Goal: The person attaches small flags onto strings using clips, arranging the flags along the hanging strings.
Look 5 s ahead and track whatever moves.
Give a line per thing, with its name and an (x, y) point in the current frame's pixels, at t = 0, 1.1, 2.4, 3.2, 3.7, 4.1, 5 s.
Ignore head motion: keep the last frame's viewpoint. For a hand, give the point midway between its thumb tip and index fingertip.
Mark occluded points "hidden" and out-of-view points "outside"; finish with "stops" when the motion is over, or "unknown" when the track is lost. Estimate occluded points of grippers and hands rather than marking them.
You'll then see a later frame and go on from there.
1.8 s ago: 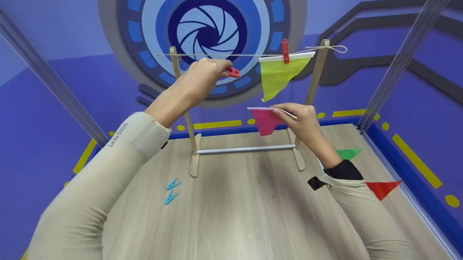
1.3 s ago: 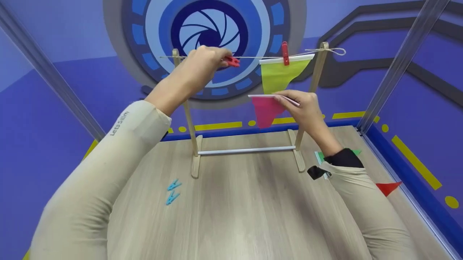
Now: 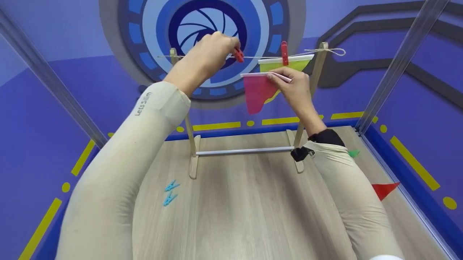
pink triangular flag: (257, 89) (252, 82) (254, 78) (259, 78) (253, 78) stops
red clothespin: (238, 55) (250, 55) hidden (256, 57) stops
left hand: (239, 60) (251, 59) (259, 62) (262, 58) (257, 83) (247, 99) (213, 153)
right hand: (270, 77) (269, 71) (271, 66) (274, 79) (281, 89) (280, 95) (284, 119)

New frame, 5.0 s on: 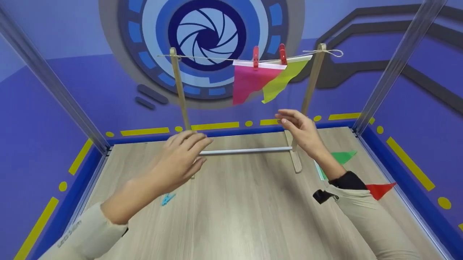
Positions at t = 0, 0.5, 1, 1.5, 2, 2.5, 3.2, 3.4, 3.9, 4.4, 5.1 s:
green triangular flag: (339, 158) (339, 158) (339, 158) (339, 158) (339, 158) (339, 158) (339, 158) (339, 158) (339, 158) (322, 147) (331, 150)
left hand: (212, 152) (200, 176) (192, 185) (179, 188) (176, 190) (171, 195) (166, 196) (174, 198) (177, 201) (170, 202) (166, 203)
right hand: (282, 119) (293, 138) (300, 158) (309, 167) (314, 168) (316, 168) (316, 167) (317, 166) (318, 168) (317, 171) (321, 173)

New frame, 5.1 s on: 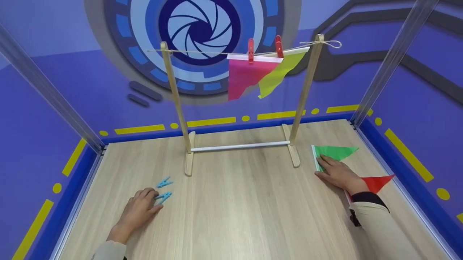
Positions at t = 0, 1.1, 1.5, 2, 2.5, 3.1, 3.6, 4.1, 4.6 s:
green triangular flag: (332, 153) (334, 152) (333, 151) (331, 151) (331, 151) (332, 151) (331, 152) (332, 151) (343, 151)
blue clothespin: (164, 197) (164, 197) (165, 196) (164, 197) (164, 197) (164, 196) (154, 189) (145, 178) (148, 173)
left hand: (164, 201) (164, 201) (164, 200) (164, 201) (164, 200) (164, 200) (156, 194) (148, 184) (150, 179)
right hand: (319, 167) (317, 166) (316, 161) (315, 157) (315, 159) (316, 158) (316, 161) (319, 155) (322, 148)

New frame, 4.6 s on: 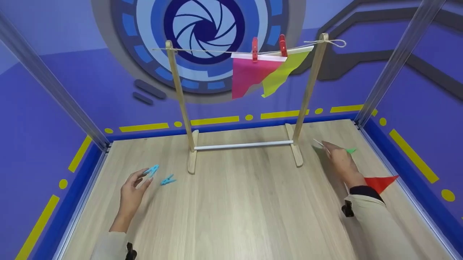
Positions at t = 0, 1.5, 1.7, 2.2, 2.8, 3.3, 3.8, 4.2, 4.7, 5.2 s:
green triangular flag: (347, 151) (315, 139) (310, 138) (297, 141) (285, 142) (273, 138) (261, 140) (257, 138) (245, 124) (238, 106)
blue clothespin: (152, 170) (160, 154) (161, 152) (172, 143) (194, 136) (200, 130) (207, 118) (210, 111) (215, 88) (215, 74)
left hand: (154, 177) (161, 159) (162, 157) (173, 148) (194, 140) (199, 134) (205, 122) (209, 115) (215, 93) (216, 78)
right hand: (325, 148) (316, 132) (314, 133) (301, 135) (290, 135) (279, 134) (268, 132) (263, 129) (257, 117) (253, 99)

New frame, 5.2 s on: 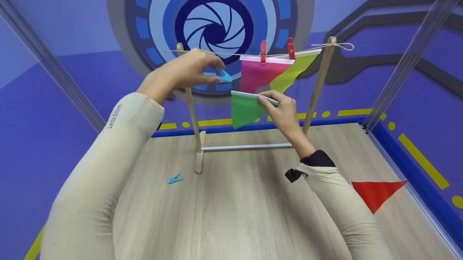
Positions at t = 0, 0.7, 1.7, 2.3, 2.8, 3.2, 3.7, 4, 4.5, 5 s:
green triangular flag: (246, 108) (243, 92) (245, 85) (243, 83) (234, 82) (238, 85) (239, 81) (235, 79) (237, 77) (239, 75)
blue clothespin: (224, 76) (222, 60) (231, 46) (236, 45) (237, 50) (234, 51) (235, 58) (237, 57) (238, 54) (238, 52)
left hand: (225, 80) (224, 65) (232, 49) (237, 44) (240, 47) (237, 47) (239, 55) (241, 55) (243, 55) (245, 55)
right hand: (261, 100) (260, 83) (262, 73) (261, 71) (251, 74) (255, 76) (257, 72) (254, 69) (254, 67) (256, 80)

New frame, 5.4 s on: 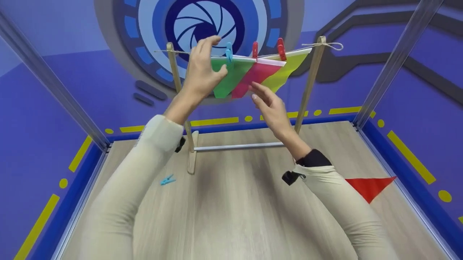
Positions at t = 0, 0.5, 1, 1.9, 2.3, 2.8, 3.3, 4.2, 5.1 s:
blue clothespin: (168, 181) (168, 181) (168, 181) (168, 181) (168, 181) (168, 181) (173, 180) (170, 180) (181, 181)
red triangular flag: (369, 188) (369, 188) (369, 188) (369, 188) (369, 188) (363, 186) (362, 179) (360, 171) (361, 171)
left hand: (226, 56) (203, 110) (196, 146) (184, 173) (175, 176) (171, 180) (177, 180) (167, 182) (184, 183)
right hand: (256, 93) (264, 109) (286, 129) (335, 160) (344, 189) (345, 210) (342, 200) (343, 188) (344, 188)

